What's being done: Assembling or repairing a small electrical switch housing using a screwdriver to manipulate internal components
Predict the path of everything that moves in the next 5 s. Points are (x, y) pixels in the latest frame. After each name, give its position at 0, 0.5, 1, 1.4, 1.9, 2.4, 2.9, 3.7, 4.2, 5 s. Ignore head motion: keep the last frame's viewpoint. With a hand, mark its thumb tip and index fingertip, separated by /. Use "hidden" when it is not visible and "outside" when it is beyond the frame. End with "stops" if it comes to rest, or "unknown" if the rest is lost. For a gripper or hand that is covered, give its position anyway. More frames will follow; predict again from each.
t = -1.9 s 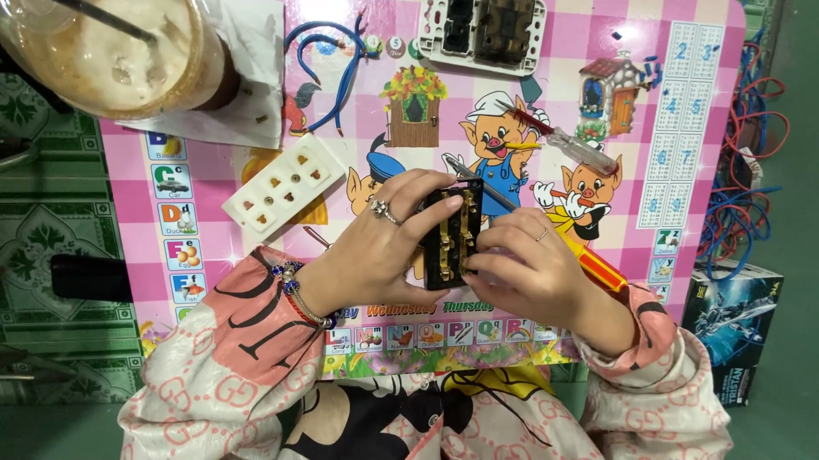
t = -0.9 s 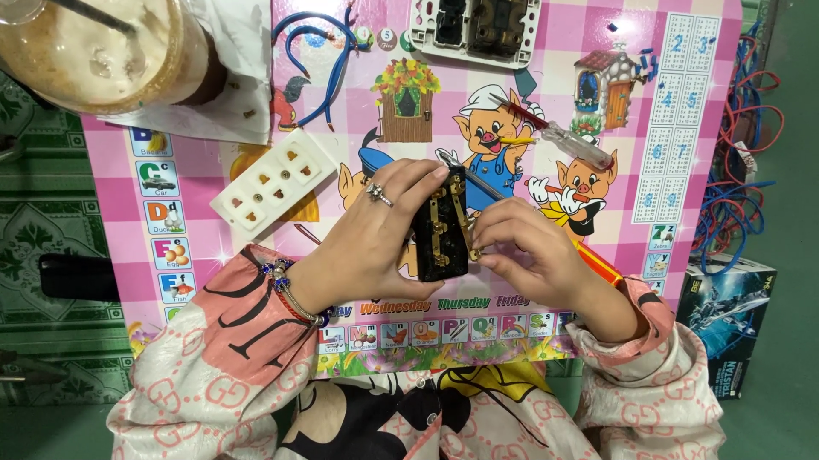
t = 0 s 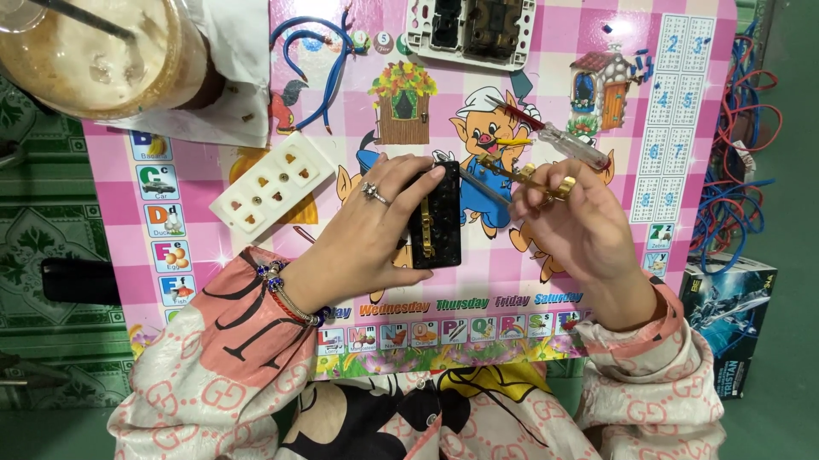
black switch housing: (436, 215) (413, 203) (440, 230) (440, 233) (441, 235) (440, 235) (441, 234) (441, 232) (442, 232) (448, 225)
brass contact strip: (525, 179) (467, 223) hidden hidden hidden hidden hidden hidden hidden hidden
brass contact strip: (426, 226) (409, 214) (438, 242) (440, 243) (441, 246) (442, 246) (441, 240) stops
left hand: (428, 271)/(440, 172) (414, 258)/(419, 157) (444, 277)/(457, 201) (441, 276)/(458, 202) (440, 280)/(459, 201) (441, 281)/(457, 202) (444, 284)/(449, 187) (447, 282)/(449, 179) (450, 280)/(455, 188) (455, 272)/(448, 203)
right hand: (570, 193)/(555, 190) (479, 256)/(476, 246) (445, 273)/(448, 255) (446, 271)/(450, 259) (450, 274)/(449, 260) (450, 275)/(452, 262) (450, 270)/(454, 257) (451, 270)/(454, 256) (448, 264)/(449, 253) (452, 274)/(458, 253)

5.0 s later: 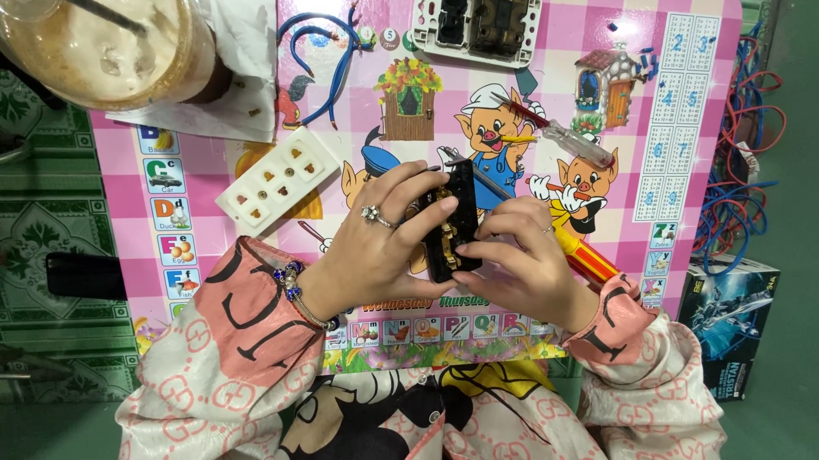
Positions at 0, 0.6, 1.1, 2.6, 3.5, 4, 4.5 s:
black switch housing: (452, 222) (448, 228) (448, 230) (394, 190) (417, 195) (404, 199) (403, 195)
brass contact strip: (448, 233) (454, 240) (459, 240) (453, 215) (455, 213) (455, 212) (491, 220)
left hand: (458, 270)/(453, 200) (453, 279)/(460, 197) (455, 277)/(459, 195) (394, 248)/(402, 150) (346, 176)/(442, 193) (420, 251)/(413, 163) (422, 244)/(408, 148)
right hand: (455, 272)/(461, 251) (464, 270)/(462, 255) (469, 270)/(468, 257) (461, 267)/(466, 229) (546, 210)/(550, 223) (465, 261)/(467, 238) (508, 266)/(511, 253)

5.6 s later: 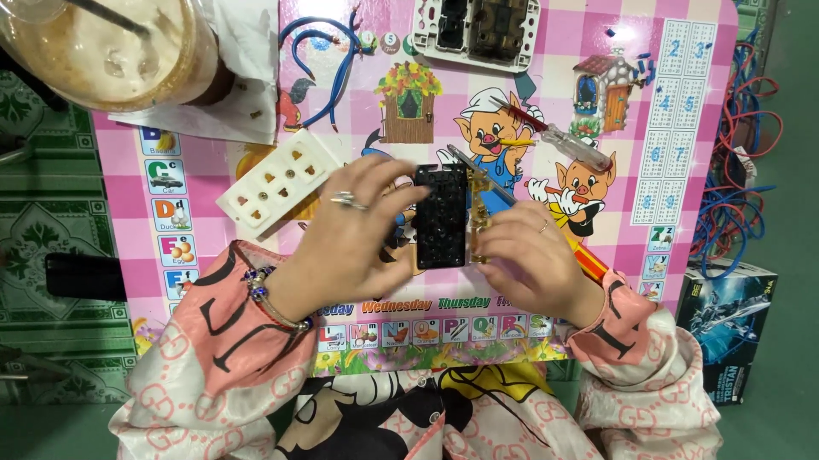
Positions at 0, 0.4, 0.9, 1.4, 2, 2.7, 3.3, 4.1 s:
brass contact strip: (479, 220) (439, 224) stops
left hand: (402, 240)/(423, 191) (434, 273)/(438, 176) (434, 275)/(439, 178) (432, 276)/(440, 177) (435, 276)/(438, 178) (432, 272)/(434, 183) stops
right hand: (477, 262)/(477, 250) (441, 260)/(443, 253) (446, 261)/(446, 248) (445, 261)/(445, 249) (444, 259)/(444, 247) (449, 265)/(448, 250) (447, 262)/(445, 249) (469, 262)/(447, 252)

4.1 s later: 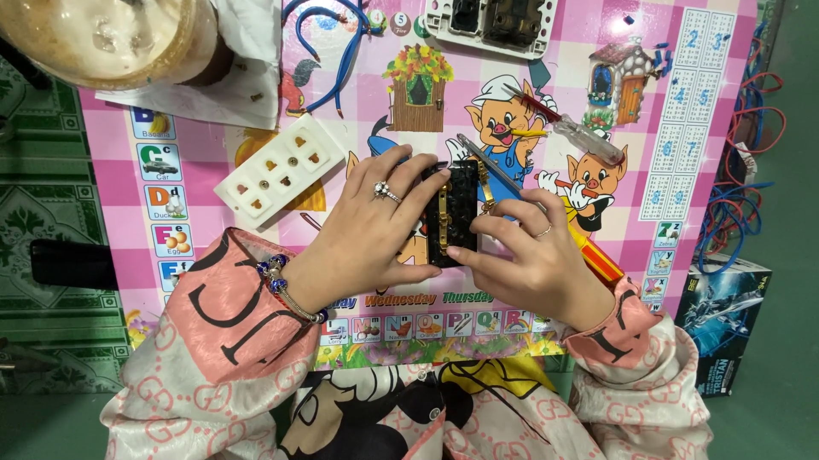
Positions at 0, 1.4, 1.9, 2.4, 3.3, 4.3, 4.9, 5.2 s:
black switch housing: (452, 213) (447, 219) (445, 211) (451, 211) (471, 209) stops
brass contact strip: (443, 217) (447, 225) (445, 219) (447, 223) (453, 214) (464, 211) stops
left hand: (435, 264)/(442, 173) (446, 272)/(453, 182) (442, 262)/(456, 189) (440, 263)/(444, 200) (455, 264)/(449, 183) (454, 256)/(445, 173) (450, 258)/(445, 176) (453, 265)/(443, 175)
right hand: (474, 256)/(452, 245) (460, 266)/(460, 247) (462, 253)/(462, 248) (481, 265)/(496, 203) (465, 264)/(467, 204) (472, 253)/(468, 196) (475, 255)/(467, 205) (473, 253)/(462, 197)

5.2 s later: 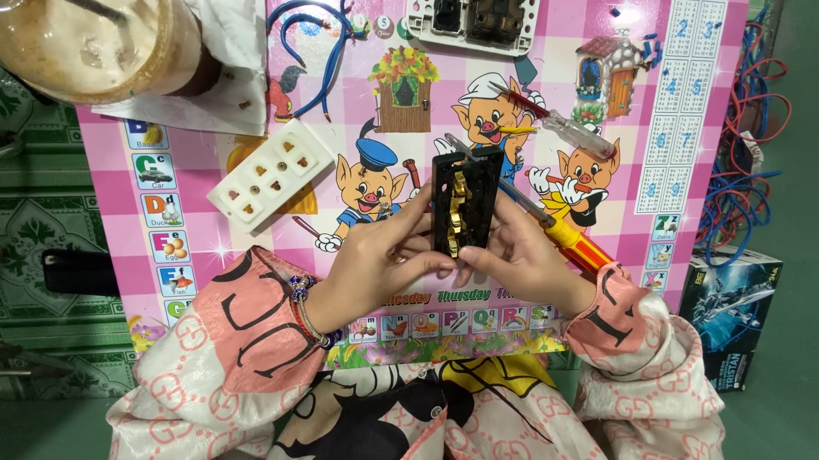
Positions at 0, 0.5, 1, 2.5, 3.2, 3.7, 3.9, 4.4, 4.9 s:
black switch housing: (465, 204) (458, 214) (453, 220) (470, 238) (469, 255) (467, 252) (459, 253) (464, 259) (462, 260)
brass contact strip: (456, 215) (448, 224) (440, 230) (457, 247) (469, 257) (467, 251) (462, 256) stops
left hand: (446, 263)/(431, 175) (442, 262)/(434, 200) (432, 246)/(432, 198) (448, 259)/(447, 207) (454, 280)/(462, 226) (450, 275)/(455, 222) (449, 275)/(455, 221) (446, 283)/(459, 231) (448, 284)/(460, 231)
right hand: (466, 251)/(454, 195) (468, 256)/(455, 215) (460, 258)/(449, 222) (475, 259)/(469, 234) (486, 245)/(479, 215) (486, 237)/(481, 212) (485, 237)/(475, 231) (489, 235)/(481, 208) (487, 231)/(474, 213)

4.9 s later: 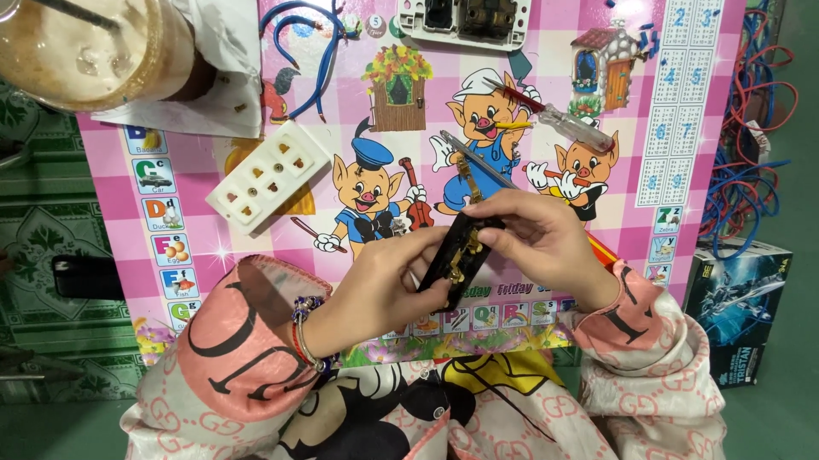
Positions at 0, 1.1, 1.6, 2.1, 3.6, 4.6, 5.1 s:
black switch housing: (459, 259) (461, 219) (433, 216) stops
brass contact strip: (463, 258) (453, 224) (441, 217) (437, 211) (437, 206) (434, 202) (438, 209)
left hand: (446, 283)/(456, 230) (433, 258)/(437, 198) (434, 253)/(414, 200) (436, 248)/(415, 211) (429, 232)/(418, 204) stops
right hand: (484, 230)/(470, 212) (455, 276)/(476, 213) (457, 256)/(458, 237) (455, 247)/(456, 237) (452, 242)/(449, 230) (448, 238)/(448, 230) (448, 249)/(449, 234)

